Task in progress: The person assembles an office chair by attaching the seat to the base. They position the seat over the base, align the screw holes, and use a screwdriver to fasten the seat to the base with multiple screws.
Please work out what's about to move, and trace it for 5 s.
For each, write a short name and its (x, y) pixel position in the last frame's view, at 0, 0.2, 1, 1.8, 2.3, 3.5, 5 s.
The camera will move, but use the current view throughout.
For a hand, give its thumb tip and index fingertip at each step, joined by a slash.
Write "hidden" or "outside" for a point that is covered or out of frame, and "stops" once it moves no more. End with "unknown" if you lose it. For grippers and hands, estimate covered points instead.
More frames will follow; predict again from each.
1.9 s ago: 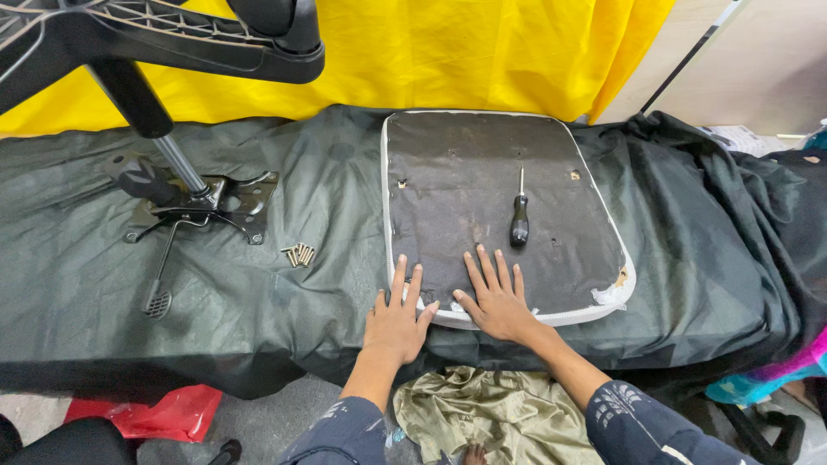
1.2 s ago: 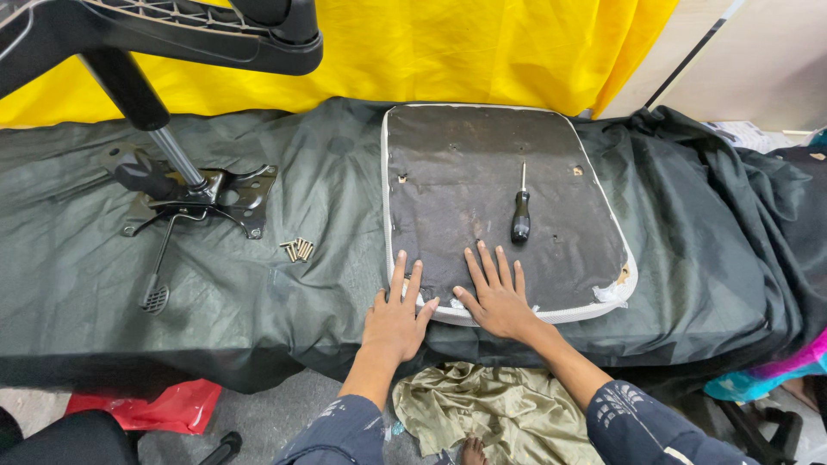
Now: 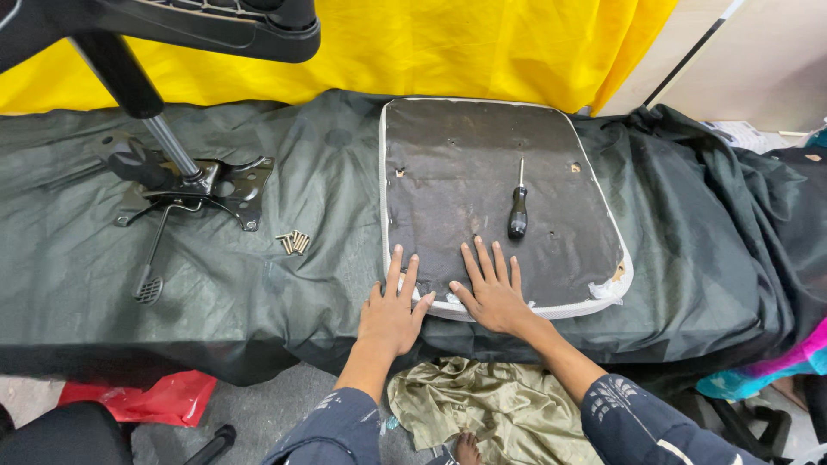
left hand: (432, 297)/(414, 257) (431, 298)/(414, 258) (431, 290)/(412, 247) (429, 291)/(404, 241) (426, 249)/(402, 197) (418, 248)/(391, 199) (305, 299)/(283, 251)
right hand: (455, 287)/(466, 245) (454, 287)/(466, 247) (453, 287)/(465, 245) (453, 291)/(463, 249) (451, 250)/(465, 214) (446, 238)/(455, 207) (347, 270)/(375, 191)

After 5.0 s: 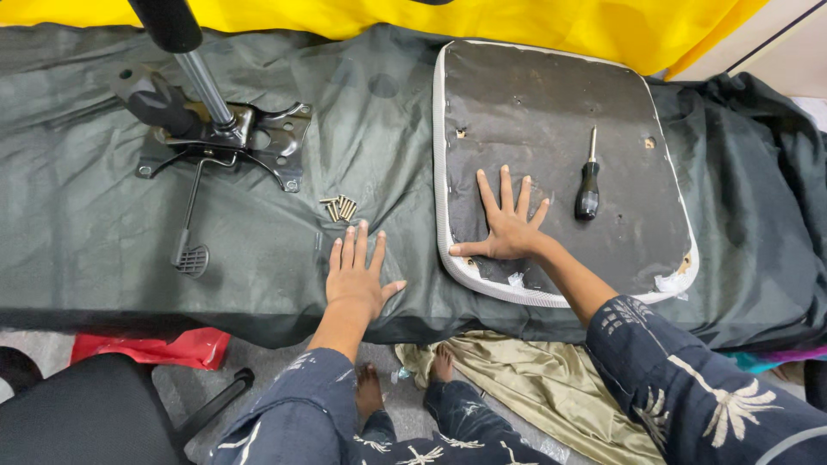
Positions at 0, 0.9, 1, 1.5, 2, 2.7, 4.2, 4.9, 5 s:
black wheeled chair base with gas lift and mounting plate: (168, 26) (168, 26) (168, 26) (168, 26) (168, 26) outside outside outside outside
left hand: (403, 283)/(381, 231) (404, 252)/(382, 226) (397, 243)/(380, 219) (349, 247)/(338, 229) (263, 163)/(243, 155) (229, 111)/(166, 76) (243, 101)/(236, 143) (404, 127)/(377, 152) (438, 131)/(405, 155)
right hand: (454, 258)/(484, 174) (451, 223)/(455, 176) (448, 226)/(437, 185) (424, 231)/(431, 187) (366, 220)/(384, 187) (191, 79)/(215, 40) outside outside/(437, 11) outside/(489, 22)

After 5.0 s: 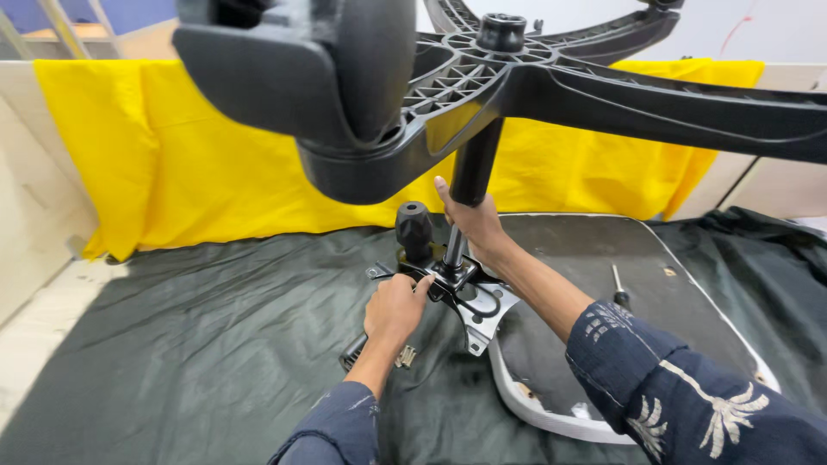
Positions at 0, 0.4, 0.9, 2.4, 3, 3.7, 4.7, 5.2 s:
black wheeled chair base with gas lift and mounting plate: (474, 165) (556, 198) (563, 183) (556, 189) stops
black-handled screwdriver: (620, 296) (620, 296) hidden (611, 316) (487, 342) (425, 337) (432, 323) (432, 323)
dark green table cloth: (439, 368) (439, 368) (439, 368) (439, 368) (439, 368) (439, 368) (439, 368) (271, 309)
left hand: (433, 277)/(413, 297) (481, 289)/(461, 294) (487, 285)/(465, 290) (473, 326)/(462, 277) (470, 343)/(473, 353) (358, 352)/(364, 341) (170, 379)/(109, 385) (154, 355)/(99, 337)
right hand: (437, 182)/(452, 206) (516, 202)/(519, 226) (522, 199)/(527, 223) (593, 333)/(612, 304) (469, 352)/(486, 324) (411, 365)/(423, 337) (195, 404)/(195, 353) (173, 381)/(172, 319)

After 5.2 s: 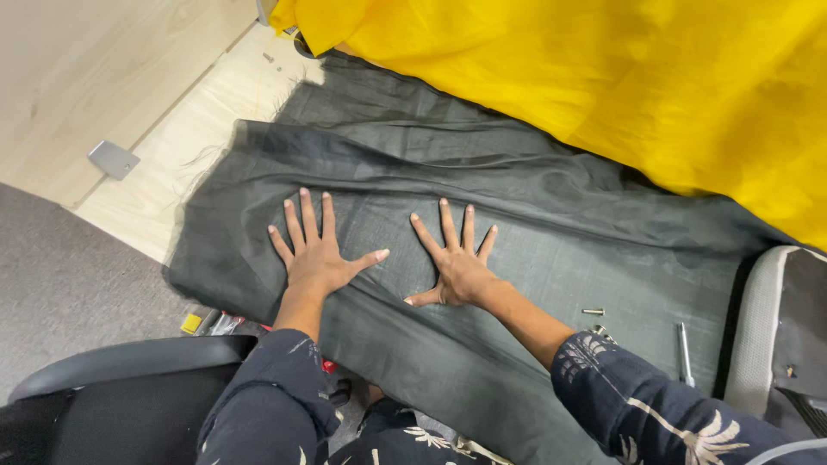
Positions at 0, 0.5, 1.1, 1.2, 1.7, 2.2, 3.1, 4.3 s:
dark green table cloth: (530, 265) (505, 197) (489, 171) (488, 160) (447, 154) (445, 164) (479, 162) (518, 232)
left hand: (387, 259)/(322, 194) (373, 189)/(320, 122) (367, 156)/(318, 96) (365, 151)/(315, 92) (369, 134)/(319, 78) (363, 139)/(309, 76) (343, 130)/(305, 72) (257, 181)/(204, 158)
right hand: (408, 310)/(414, 218) (390, 247)/(405, 154) (378, 214)/(400, 125) (384, 207)/(401, 121) (363, 68)/(365, 42) (365, 57)/(378, 16) (356, 191)/(341, 102) (425, 288)/(443, 237)

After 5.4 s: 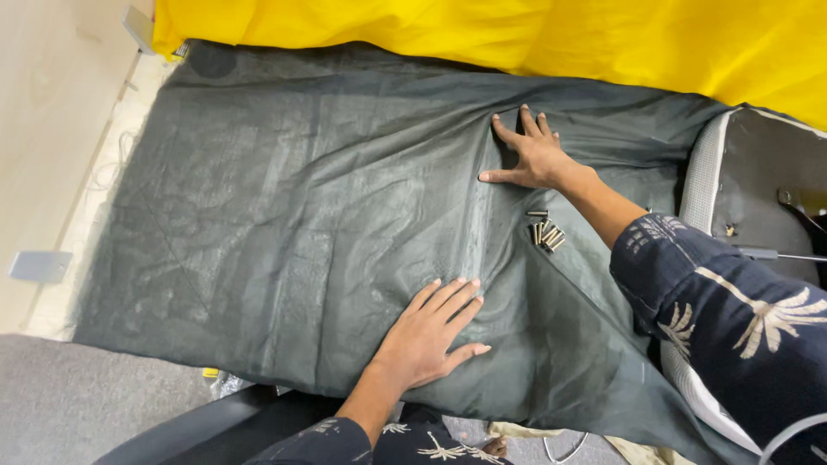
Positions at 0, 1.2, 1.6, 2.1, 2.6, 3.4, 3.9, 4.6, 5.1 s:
dark green table cloth: (465, 232) (453, 248) (450, 253) (493, 252) stops
left hand: (485, 351)/(478, 298) (325, 35)/(291, 25) (324, 50)/(302, 34) (364, 131)/(342, 95) (412, 283)/(379, 209) outside/(734, 420) outside outside outside
right hand: (482, 184)/(493, 118) (464, 176)/(485, 112) (461, 179)/(481, 117) (548, 204)/(566, 156) (576, 308)/(612, 269) outside/(819, 441) outside outside outside

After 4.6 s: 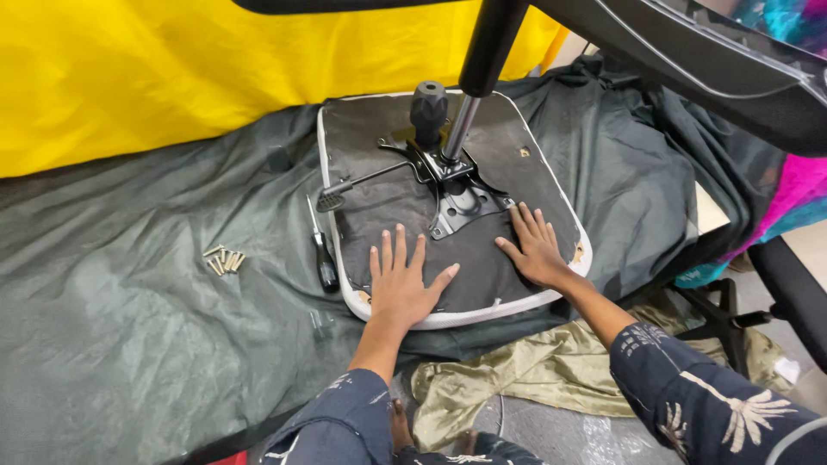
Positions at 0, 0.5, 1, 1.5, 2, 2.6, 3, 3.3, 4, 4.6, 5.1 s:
black wheeled chair base with gas lift and mounting plate: (488, 58) (488, 58) (488, 58) (513, 39) (530, 12) (534, 40) (495, 41) (495, 41) (483, 81) (491, 76) (485, 89)
left hand: (450, 271)/(418, 234) (440, 263)/(414, 224) (471, 223)/(444, 207) (697, 18)/(732, 53) (557, 37)/(632, 67) (422, 1)/(480, 29) (409, 158)/(403, 169) (433, 240)/(406, 215) (439, 226)/(427, 213) (431, 228)/(420, 212) (437, 228)/(427, 213)
right hand: (496, 242)/(510, 205) (487, 230)/(500, 190) (493, 222)/(503, 190) (495, 222)/(504, 184) (489, 210)/(495, 182) (497, 207)/(500, 183) (505, 210)/(511, 181) (506, 203)/(508, 176) (505, 206)/(506, 186) (506, 215)/(509, 195) (510, 211)/(511, 194)

